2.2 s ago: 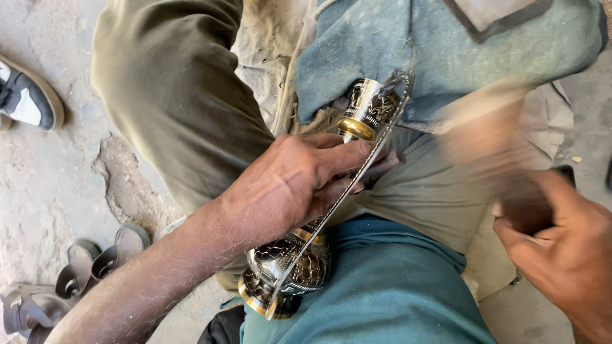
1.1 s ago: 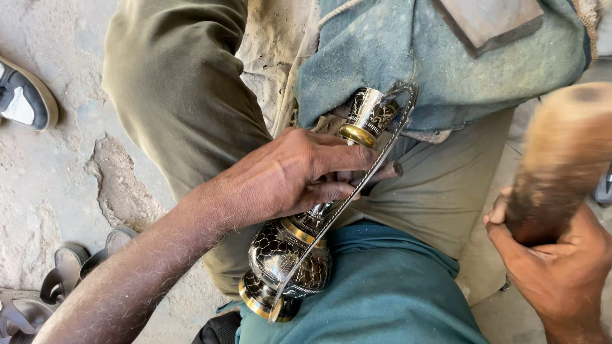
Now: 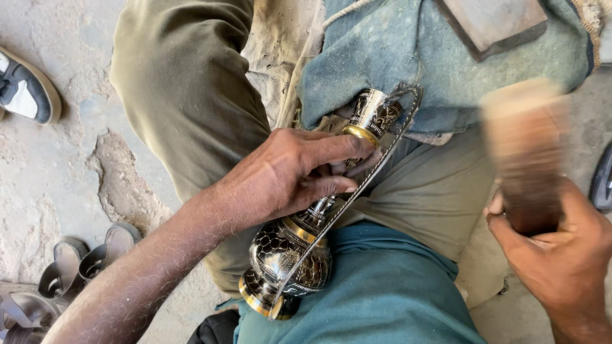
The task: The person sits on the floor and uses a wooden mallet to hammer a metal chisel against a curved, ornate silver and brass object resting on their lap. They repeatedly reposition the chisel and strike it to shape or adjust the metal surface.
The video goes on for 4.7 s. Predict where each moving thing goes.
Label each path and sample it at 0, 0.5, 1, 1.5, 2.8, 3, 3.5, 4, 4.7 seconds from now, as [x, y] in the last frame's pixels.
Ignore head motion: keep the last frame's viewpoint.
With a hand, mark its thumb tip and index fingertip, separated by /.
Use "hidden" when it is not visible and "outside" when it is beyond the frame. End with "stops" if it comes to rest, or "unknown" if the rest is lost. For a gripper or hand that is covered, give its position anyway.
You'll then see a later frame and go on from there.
wooden mallet stick: [527, 158] [475, 183] [517, 147] [505, 166] [561, 156] [557, 161] [514, 168] [563, 170] [492, 168]
small metal chisel: [358, 164] [361, 171] [358, 160] [349, 168] [373, 165] [371, 167] [358, 169] [376, 167] [378, 167]
left hand: [355, 188]/[376, 145] [355, 193]/[373, 153] [362, 179]/[378, 142] [349, 186]/[361, 162] [360, 193]/[388, 153] [358, 194]/[388, 156] [355, 186]/[358, 164] [360, 187]/[376, 162] [359, 187]/[380, 157]
right hand: [495, 212]/[512, 187] [501, 222]/[517, 199] [497, 205]/[511, 181] [500, 212]/[516, 189] [487, 213]/[495, 185] [487, 215]/[496, 188] [510, 221]/[526, 200] [503, 211]/[529, 188] [497, 216]/[516, 192]

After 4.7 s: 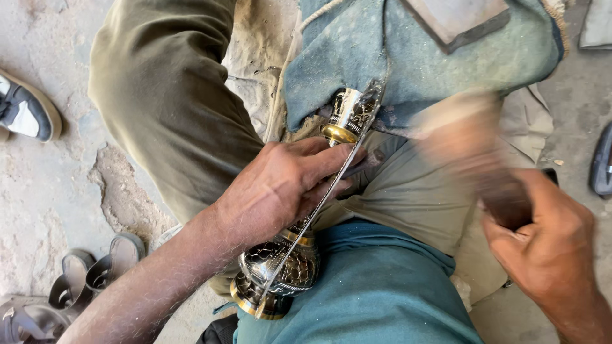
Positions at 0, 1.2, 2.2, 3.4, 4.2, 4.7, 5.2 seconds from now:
wooden mallet stick: [478, 158] [538, 152] [541, 141] [450, 215] [440, 229] [501, 235] [510, 224]
small metal chisel: [360, 162] [365, 166] [347, 153] [374, 187] [375, 201] [375, 206] [376, 178]
left hand: [342, 183]/[360, 152] [350, 189]/[377, 145] [342, 177]/[363, 138] [352, 209]/[389, 181] [347, 214]/[382, 192] [344, 214]/[378, 194] [353, 204]/[370, 177]
right hand: [486, 205]/[503, 180] [470, 206]/[479, 179] [476, 201]/[487, 181] [447, 256]/[453, 234] [441, 261]/[450, 239] [444, 259]/[457, 244] [449, 251]/[467, 236]

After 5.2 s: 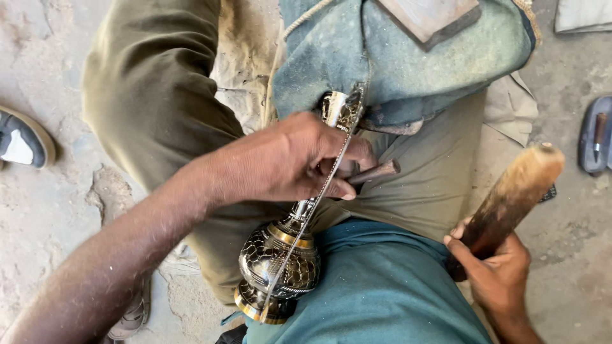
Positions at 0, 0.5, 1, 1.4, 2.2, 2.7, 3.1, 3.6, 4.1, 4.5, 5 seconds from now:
wooden mallet stick: [505, 208] [489, 184] [498, 172] [485, 177] [537, 190] [421, 226] stops
small metal chisel: [371, 174] [358, 182] [358, 173] [360, 176] [216, 129] [214, 255] [228, 261] [225, 257] stops
ornate silver and brass ewer: [296, 224] [297, 227] [297, 224] [296, 225] [294, 211] stops
left hand: [350, 200]/[365, 173] [347, 200]/[366, 170] [347, 197]/[371, 161] [349, 201]/[377, 166] [204, 146]/[190, 125] [197, 254]/[214, 262] [216, 263]/[239, 272] [213, 262]/[234, 266] [207, 258]/[230, 265] stops
right hand: [449, 240]/[465, 224] [456, 239]/[484, 198] [465, 233]/[492, 184] [462, 234]/[491, 194] [485, 187]/[515, 168] [365, 268]/[370, 240] [299, 309]/[313, 252] [299, 283]/[308, 246] [299, 277]/[302, 246] [293, 284]/[299, 245] [307, 261]/[300, 242]

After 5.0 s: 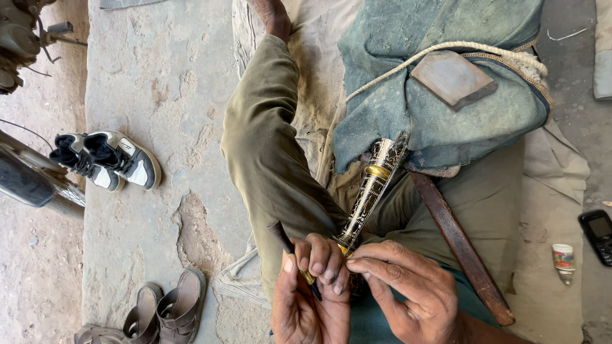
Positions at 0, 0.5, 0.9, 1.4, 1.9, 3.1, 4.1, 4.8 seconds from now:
wooden mallet stick: [462, 247] [462, 247] [462, 247] [462, 247] [462, 247] [529, 200] [505, 176] [542, 146]
small metal chisel: [296, 259] [297, 259] [296, 259] [296, 257] [285, 252] [390, 166] [397, 169] [401, 167]
left hand: [286, 256]/[299, 267] [286, 257]/[300, 267] [285, 257]/[299, 265] [285, 256]/[298, 266] [291, 262]/[302, 236] [395, 189]/[395, 164] [396, 187]/[400, 160] [399, 188]/[401, 158]
right hand: [361, 272]/[356, 254] [361, 274]/[360, 259] [354, 307]/[348, 294] [357, 309]/[346, 291] [460, 247]/[468, 231] [500, 261]/[519, 235] [532, 217]/[535, 166] [531, 216]/[548, 171]

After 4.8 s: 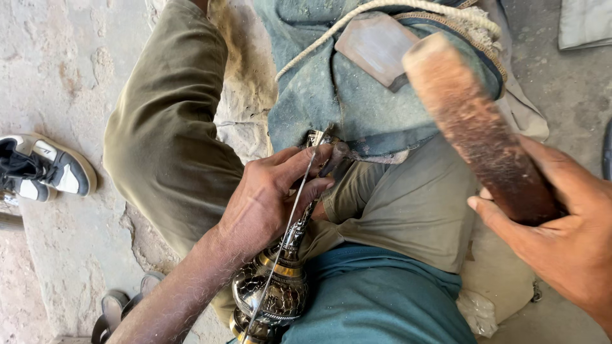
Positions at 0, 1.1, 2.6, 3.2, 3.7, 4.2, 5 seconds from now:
wooden mallet stick: [483, 132] [438, 173] [521, 243] [447, 187] [449, 167] [471, 152] [464, 157]
small metal chisel: [332, 161] [333, 166] [315, 174] [320, 173] [327, 175] [327, 177] [332, 176]
left hand: [331, 187]/[331, 150] [330, 187]/[332, 155] [320, 196]/[315, 169] [323, 198]/[320, 167] [324, 199]/[326, 168] [326, 202]/[330, 167] [328, 202]/[335, 166]
right hand: [477, 201]/[496, 149] [474, 204]/[477, 154] [454, 236]/[471, 215] [498, 232]/[507, 184] [478, 219]/[493, 182] [477, 226]/[481, 171] [462, 207]/[472, 171]

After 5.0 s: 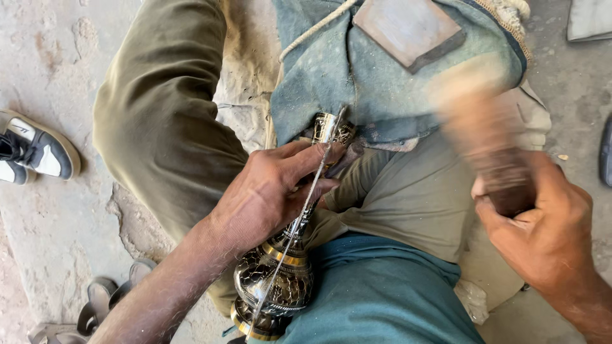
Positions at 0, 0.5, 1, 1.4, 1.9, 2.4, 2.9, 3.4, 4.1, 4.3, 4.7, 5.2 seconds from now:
wooden mallet stick: [486, 141] [502, 133] [439, 172] [441, 180] [477, 175] [486, 163] [502, 153] [486, 157] [444, 187] [445, 191] [484, 183] [462, 199]
small metal chisel: [343, 161] [344, 163] [343, 165] [343, 169] [350, 161] [354, 168] [356, 165] [357, 167] [360, 170] [359, 173] [361, 174] [356, 179]
left hand: [338, 187]/[347, 150] [334, 187]/[349, 149] [333, 186]/[349, 148] [332, 184]/[352, 152] [341, 187]/[349, 149] [344, 190]/[359, 155] [341, 189]/[356, 151] [347, 186]/[367, 148] [345, 192]/[377, 155] [345, 191]/[374, 152] [345, 194]/[374, 160] [342, 195]/[371, 166]
right hand: [474, 195]/[487, 158] [470, 208]/[479, 170] [476, 212]/[480, 176] [478, 207]/[487, 176] [483, 219]/[501, 191] [491, 216]/[501, 179] [480, 217]/[492, 185] [464, 216]/[471, 184] [463, 225]/[476, 195] [463, 222]/[477, 195] [462, 225]/[478, 199] [474, 232]/[500, 217]

